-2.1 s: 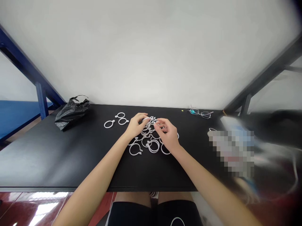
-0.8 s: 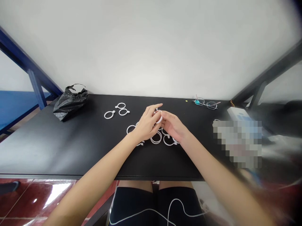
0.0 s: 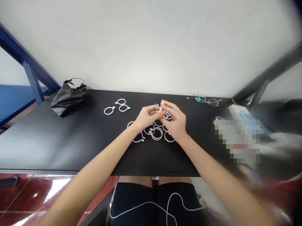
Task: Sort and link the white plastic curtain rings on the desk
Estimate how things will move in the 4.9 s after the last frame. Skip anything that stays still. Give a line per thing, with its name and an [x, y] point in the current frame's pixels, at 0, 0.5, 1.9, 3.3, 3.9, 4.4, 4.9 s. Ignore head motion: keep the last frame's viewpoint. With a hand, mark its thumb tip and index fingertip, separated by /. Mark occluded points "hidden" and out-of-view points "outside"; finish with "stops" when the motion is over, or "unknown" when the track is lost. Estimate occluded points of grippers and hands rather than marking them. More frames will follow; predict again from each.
white plastic curtain ring: [160, 110] [155, 110] [155, 115] [127, 110] [126, 112] stops
white plastic curtain ring: [138, 137] [138, 137] [138, 137] [138, 137] [150, 118] [154, 113] [152, 117]
left hand: [166, 112]/[164, 112] [163, 110]/[163, 109] [158, 108]/[154, 122] [133, 105]/[132, 106] [151, 99]/[152, 105] [158, 105]/[154, 114] [154, 105]/[152, 117]
right hand: [160, 115]/[160, 105] [159, 117]/[154, 110] [156, 117]/[157, 118] [143, 140]/[140, 130] [151, 123]/[151, 125] [155, 118]/[154, 119] [152, 121]/[158, 130]

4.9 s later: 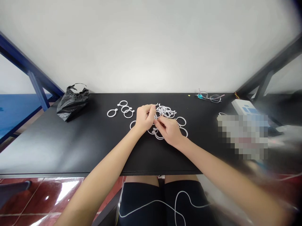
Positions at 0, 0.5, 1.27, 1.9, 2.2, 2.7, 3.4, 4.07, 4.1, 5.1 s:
white plastic curtain ring: [154, 117] [155, 115] [155, 114] [156, 114] [155, 113] [155, 113] [132, 104] hidden hidden hidden
white plastic curtain ring: [134, 126] [134, 126] [134, 126] [134, 126] [134, 126] [134, 126] [134, 126] [134, 126] [134, 126] [150, 115]
left hand: [155, 105]/[154, 117] [156, 104]/[159, 112] [156, 103]/[155, 113] [157, 104]/[154, 114] [158, 104]/[156, 112] [158, 106]/[158, 113] [140, 97]/[136, 104] [139, 104]/[138, 108] [139, 104]/[138, 108] [149, 97]/[151, 105]
right hand: [155, 120]/[161, 129] [158, 116]/[159, 123] [158, 116]/[156, 114] [158, 116]/[155, 115] [158, 115]/[156, 115] [158, 117]/[156, 116] [158, 117]/[155, 116] [143, 141]/[138, 127] [143, 143]/[137, 128] [156, 117]/[154, 119]

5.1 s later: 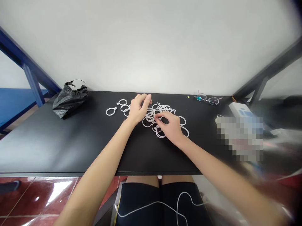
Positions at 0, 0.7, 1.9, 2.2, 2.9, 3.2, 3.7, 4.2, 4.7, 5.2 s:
white plastic curtain ring: [151, 114] [156, 114] [155, 113] [155, 113] [141, 103] [142, 104] [143, 106] hidden hidden hidden
left hand: [150, 96]/[152, 105] [160, 106]/[157, 112] [159, 102]/[156, 109] [159, 102]/[156, 110] [147, 102]/[145, 101] [146, 104]/[146, 103] [146, 106]/[147, 105] [146, 107]/[147, 107] stops
right hand: [157, 117]/[155, 119] [159, 115]/[156, 116] [156, 117]/[154, 116] [156, 116]/[154, 115] [151, 126]/[149, 124] [152, 125]/[148, 125] [153, 123]/[149, 124] stops

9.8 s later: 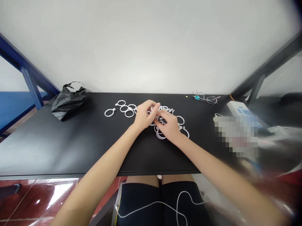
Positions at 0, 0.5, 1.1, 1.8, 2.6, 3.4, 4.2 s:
white plastic curtain ring: [154, 112] [154, 111] [156, 112] [154, 113] [138, 107] [139, 108] hidden
left hand: [157, 103]/[157, 109] [159, 108]/[159, 111] [159, 101]/[157, 112] [157, 101]/[154, 111] [141, 104]/[140, 107] [141, 105]/[141, 107] [145, 107]/[145, 109]
right hand: [156, 117]/[152, 118] [157, 116]/[153, 116] [157, 115]/[155, 113] [156, 116]/[155, 114] [147, 128]/[145, 126] [150, 125]/[148, 127] [150, 126]/[149, 130]

